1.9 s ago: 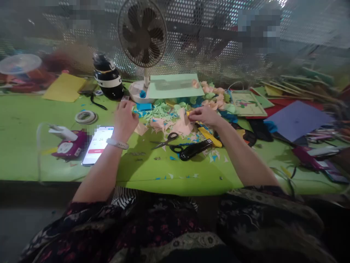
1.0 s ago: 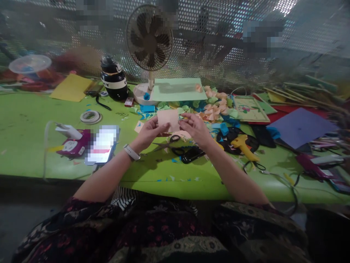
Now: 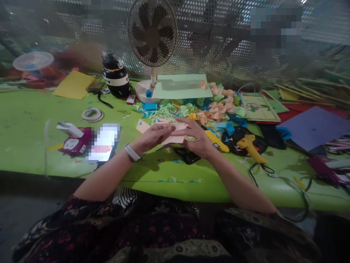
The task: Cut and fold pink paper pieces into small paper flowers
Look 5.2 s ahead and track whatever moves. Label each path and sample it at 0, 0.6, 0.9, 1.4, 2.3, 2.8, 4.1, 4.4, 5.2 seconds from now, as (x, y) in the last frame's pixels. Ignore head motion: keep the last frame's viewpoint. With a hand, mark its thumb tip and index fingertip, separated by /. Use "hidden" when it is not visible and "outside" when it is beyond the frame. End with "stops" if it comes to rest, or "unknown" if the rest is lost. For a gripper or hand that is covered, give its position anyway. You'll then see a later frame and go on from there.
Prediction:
pink paper square: (176, 133) (173, 130) (174, 129) (176, 129) (179, 129) (179, 129) (177, 130) (173, 131) (180, 126)
left hand: (176, 128)/(176, 131) (172, 125)/(180, 127) (178, 133)/(180, 132) (177, 131)/(180, 132) (178, 129)/(181, 129) (177, 130)/(179, 130) (179, 132)/(176, 140) (179, 138)/(178, 139) (173, 130)/(169, 131)
right hand: (175, 139)/(171, 136) (178, 128)/(184, 135) (177, 130)/(184, 133) (178, 130)/(186, 134) (185, 124)/(190, 123) (181, 127)/(186, 129) (181, 135)/(186, 139) (180, 138)/(185, 142) (187, 132)/(189, 134)

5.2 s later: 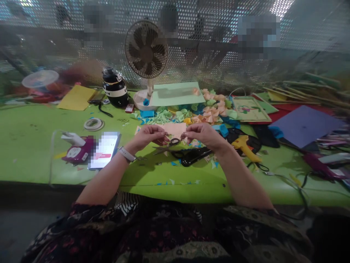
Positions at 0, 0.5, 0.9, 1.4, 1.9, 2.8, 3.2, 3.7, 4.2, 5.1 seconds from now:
pink paper square: (174, 130) (174, 124) (170, 129) (172, 135) (171, 132) (173, 135) (172, 136) (173, 136) (174, 136) (172, 138)
left hand: (168, 134)/(165, 136) (163, 124)/(162, 126) (167, 127)/(166, 131) (171, 135)/(166, 138) (173, 138)/(173, 135) (174, 139)/(176, 139) (174, 137)/(176, 139) (173, 137)/(176, 139) (174, 137)/(175, 140) (175, 142)/(173, 146)
right hand: (182, 135)/(184, 137) (178, 135)/(178, 137) (177, 136)/(173, 128) (179, 137)/(170, 135) (174, 133)/(174, 136) (173, 132)/(177, 136) (174, 132)/(175, 136) (174, 132)/(175, 137) (175, 132)/(180, 137) (173, 137)/(179, 144)

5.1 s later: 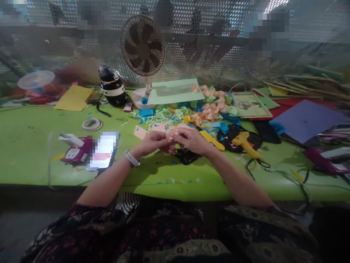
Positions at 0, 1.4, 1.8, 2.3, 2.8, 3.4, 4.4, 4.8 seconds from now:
pink paper square: (171, 137) (160, 121) (156, 119) (158, 119) (147, 113) (160, 121) (163, 123) (163, 122)
black-handled scissors: (175, 153) (175, 153) (169, 147) (169, 149) (178, 131) (189, 115) (177, 131) (177, 131)
left hand: (174, 141)/(173, 144) (163, 120)/(157, 126) (158, 118)/(155, 123) (159, 119)/(156, 124) (150, 112)/(146, 117) (163, 123)/(160, 127) (166, 124)/(164, 129) (165, 125)/(164, 129)
right hand: (171, 136)/(178, 142) (192, 119)/(194, 120) (179, 147)/(175, 142) (178, 155)/(176, 149) (187, 138)/(185, 132) (189, 126)/(191, 125) (176, 141)/(181, 138) (176, 140)/(182, 139)

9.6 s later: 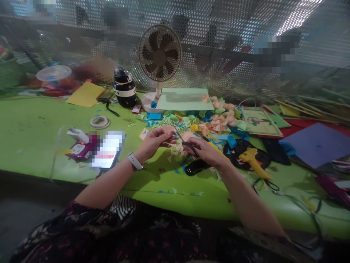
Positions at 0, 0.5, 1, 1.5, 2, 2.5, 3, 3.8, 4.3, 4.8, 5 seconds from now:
pink paper square: (169, 131) (169, 131) (169, 131) (171, 148) (173, 163) stops
black-handled scissors: (184, 142) (184, 142) (187, 140) (198, 136) stops
left hand: (173, 132)/(173, 134) (174, 132)/(173, 135) (174, 132)/(172, 135) (167, 129)/(173, 131) (170, 142)/(168, 144) (164, 135)/(163, 135) (162, 131)/(160, 132) (162, 132)/(163, 130) (164, 132)/(161, 136) (166, 132)/(159, 137) (168, 132)/(157, 137)
right hand: (181, 146)/(188, 151) (180, 147)/(188, 152) (184, 143)/(192, 148) (196, 140)/(203, 142) (198, 142)/(203, 144) (199, 144)/(204, 144) (199, 144)/(203, 144) (200, 143)/(203, 143) (199, 145)/(201, 143) (198, 142)/(201, 140) (198, 142)/(202, 142)

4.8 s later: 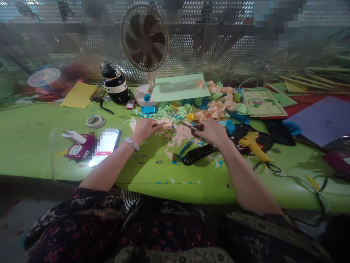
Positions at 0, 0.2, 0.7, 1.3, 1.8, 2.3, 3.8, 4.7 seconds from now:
black-handled scissors: (193, 127) (193, 127) (190, 130) (188, 128) (185, 130) hidden hidden hidden
pink paper square: (165, 124) (164, 124) (163, 124) (166, 126) (172, 128) (174, 130) (178, 128) (177, 126)
left hand: (161, 125)/(155, 130) (163, 125)/(152, 130) (158, 119)/(146, 127) (165, 116)/(167, 122) (170, 121)/(178, 125) (176, 130)/(179, 130) (174, 127)/(173, 130) (173, 126)/(172, 129)
right hand: (195, 131)/(198, 129) (195, 131)/(199, 130) (192, 131)/(197, 132) (183, 129)/(179, 121) (177, 132)/(174, 133) (178, 130)/(180, 131) (181, 126)/(184, 126) (181, 129)/(183, 131)

